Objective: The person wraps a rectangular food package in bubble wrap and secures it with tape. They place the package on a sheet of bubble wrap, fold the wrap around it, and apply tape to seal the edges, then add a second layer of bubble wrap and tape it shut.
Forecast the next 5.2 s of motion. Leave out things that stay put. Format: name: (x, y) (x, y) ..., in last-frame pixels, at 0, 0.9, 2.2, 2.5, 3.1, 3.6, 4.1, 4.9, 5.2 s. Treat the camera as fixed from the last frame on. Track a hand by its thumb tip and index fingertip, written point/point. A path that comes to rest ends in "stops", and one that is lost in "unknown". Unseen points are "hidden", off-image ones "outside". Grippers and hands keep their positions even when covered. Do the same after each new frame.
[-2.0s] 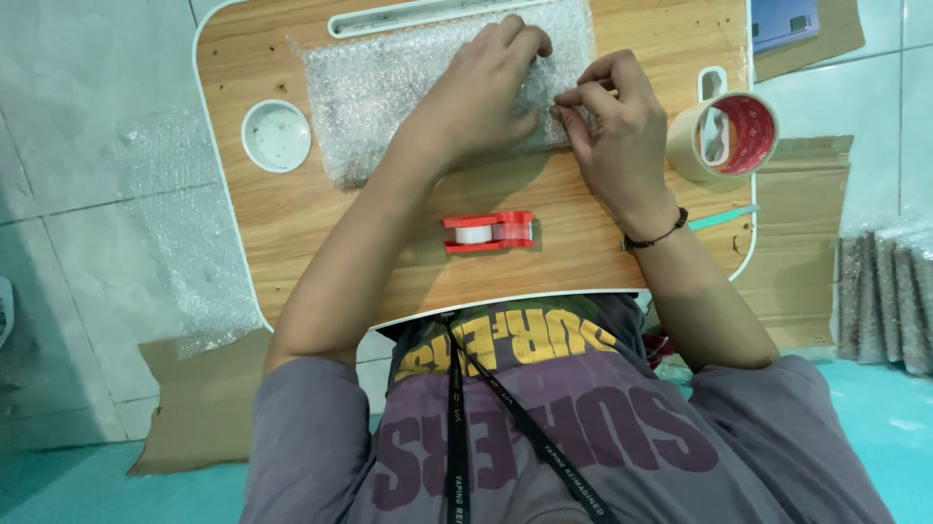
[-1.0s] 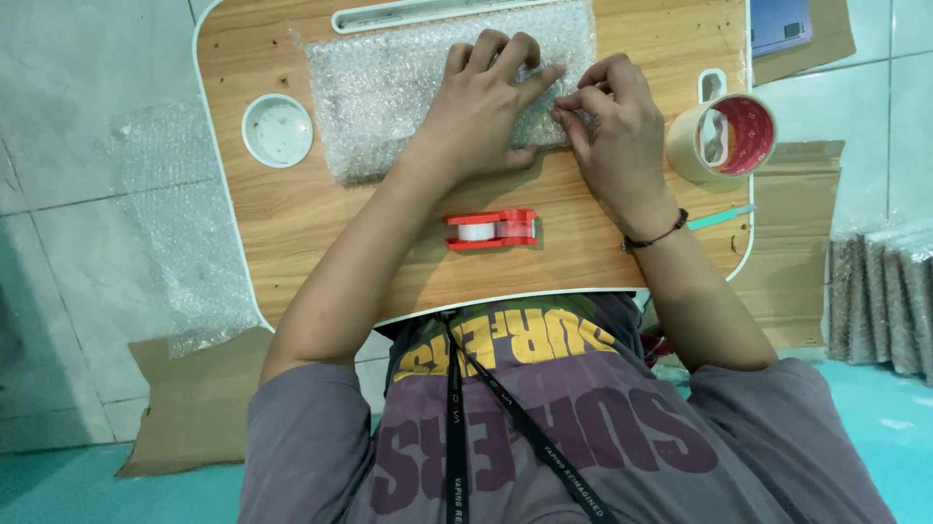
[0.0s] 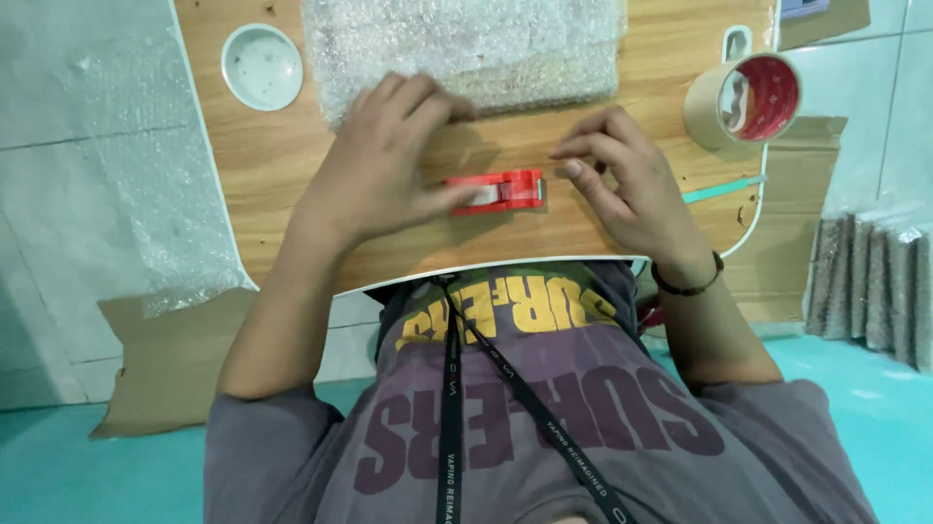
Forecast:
left hand: (473, 181)/(464, 116) (474, 226)/(465, 185) (524, 225)/(512, 174) (518, 183)/(510, 178) (492, 111)/(491, 108) (485, 68)/(476, 65) (475, 53)/(467, 26) (472, 127)/(467, 55) (490, 122)/(488, 61)
right hand: (564, 163)/(551, 158) (555, 193)/(575, 202) (551, 229)/(538, 204) (543, 225)/(521, 169) (502, 130)/(509, 133) (490, 95)/(499, 105) (494, 95)/(500, 97) (491, 102)/(493, 100) (492, 104)/(494, 103)

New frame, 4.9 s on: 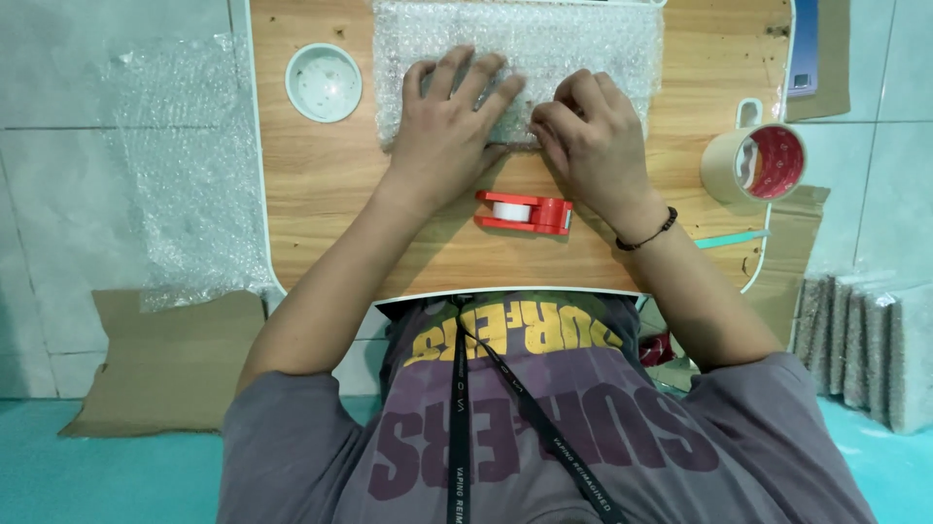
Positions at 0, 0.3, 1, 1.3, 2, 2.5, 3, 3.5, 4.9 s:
left hand: (507, 141)/(517, 73) (525, 139)/(531, 82) (490, 139)/(545, 107) (505, 174)/(527, 125) (493, 248)/(503, 207) (491, 242)/(497, 201) (493, 239)/(496, 199) (490, 240)/(494, 197) (511, 264)/(506, 183)
right hand: (536, 119)/(539, 118) (536, 121)/(539, 120) (558, 175)/(556, 160) (541, 249)/(553, 192) (547, 225)/(567, 228) (569, 225)/(590, 223) (576, 222)/(588, 227) (575, 217)/(585, 222) (607, 220)/(602, 201)

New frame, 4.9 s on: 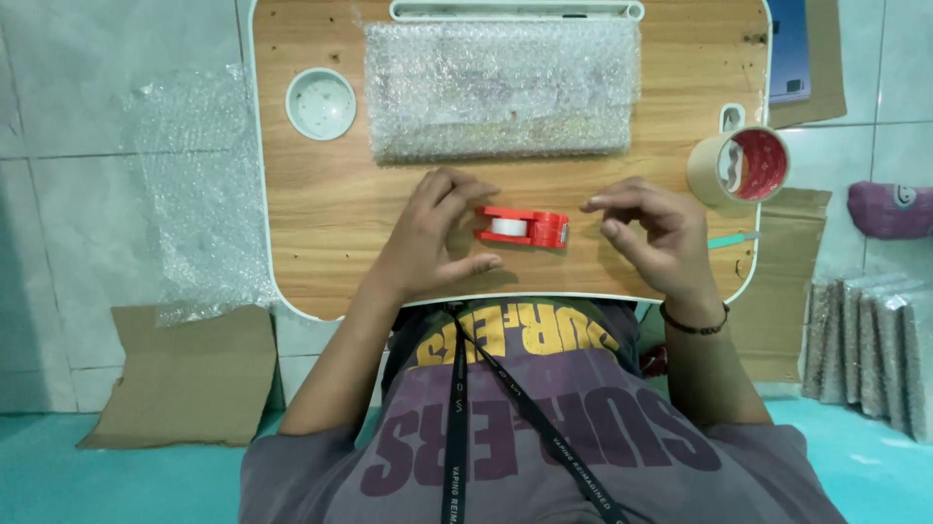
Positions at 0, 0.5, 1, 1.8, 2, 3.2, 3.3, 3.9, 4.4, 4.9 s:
left hand: (507, 269)/(498, 193) (516, 261)/(510, 249) (365, 147)/(341, 127) (333, 92)/(326, 82) (329, 89)/(327, 85) (388, 112)/(361, 103) (388, 111)/(364, 102) (394, 112)/(371, 108) (397, 118)/(377, 112) (402, 141)/(360, 124)
right hand: (597, 224)/(592, 205) (533, 292)/(514, 255) (586, 228)/(573, 202) (437, 149)/(409, 105) (428, 150)/(408, 111) (433, 132)/(400, 89) (431, 139)/(400, 93) (423, 146)/(395, 88) (420, 148)/(397, 99) (414, 149)/(396, 102)

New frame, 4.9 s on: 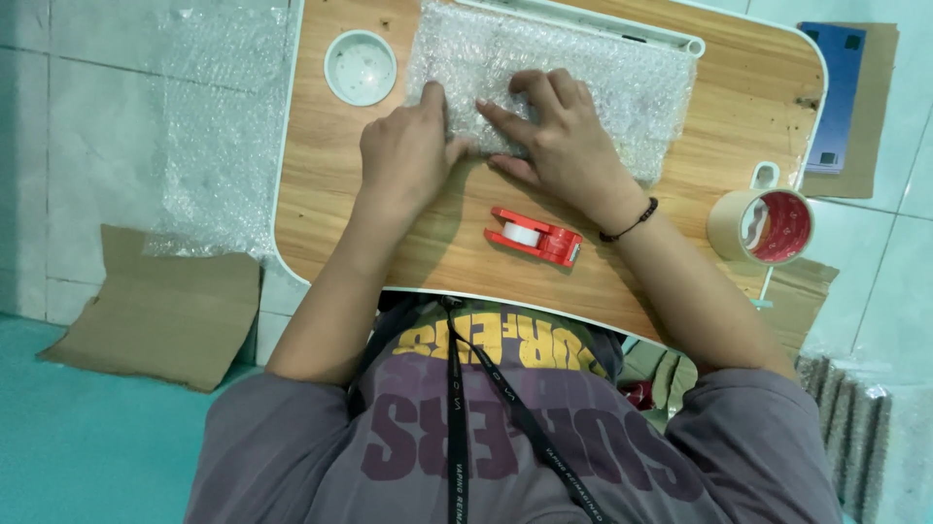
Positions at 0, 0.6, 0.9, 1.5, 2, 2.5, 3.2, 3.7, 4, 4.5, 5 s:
bubble-wrapped rectangular package: (544, 90) (544, 90) (555, 97) (560, 121) (544, 117) (571, 95) (598, 100) stops
red tape dispenser: (535, 236) (535, 236) (535, 236) (535, 236) (535, 236) (535, 236) (551, 260) (759, 140) (737, 134) (732, 125) (732, 125)
left hand: (469, 141)/(434, 113) (444, 123)/(428, 100) (443, 131)/(429, 87) (457, 128)/(432, 83) (501, 140)/(441, 56) (570, 10)/outside (481, 127)/(480, 85) (475, 128)/(482, 94) (476, 123)/(482, 95) (446, 121)/(466, 119) (441, 136)/(465, 147)
right hand: (485, 154)/(482, 104) (505, 165)/(503, 128) (563, 179)/(559, 150) (605, 226)/(621, 179) (644, 253)/(648, 230) (634, 270)/(642, 251) (572, 286)/(589, 254) (780, 178)/(836, 138) (724, 187)/(801, 133) (837, 280)/(834, 277) (729, 349)/(721, 347)

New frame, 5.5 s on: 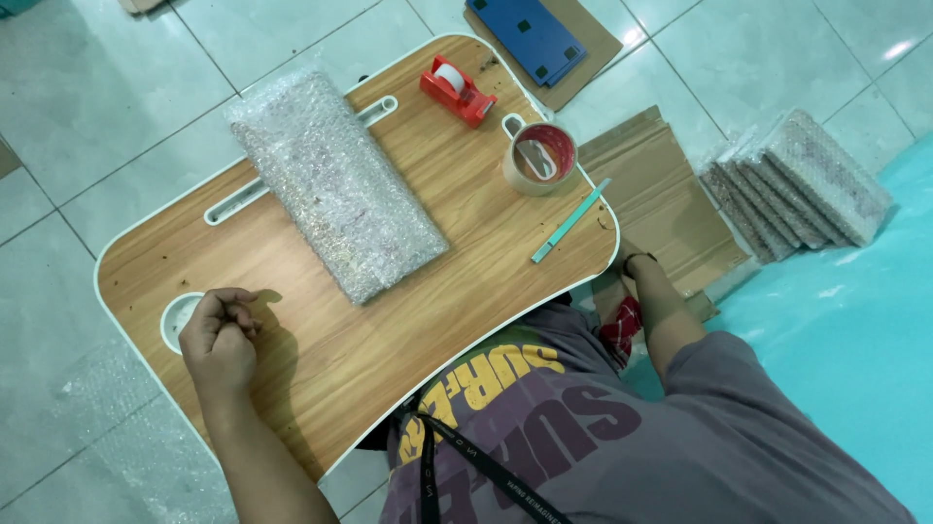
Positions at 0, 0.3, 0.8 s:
right hand: (622, 240)/(617, 249) (614, 235)/(609, 242) (620, 212)/(616, 213)

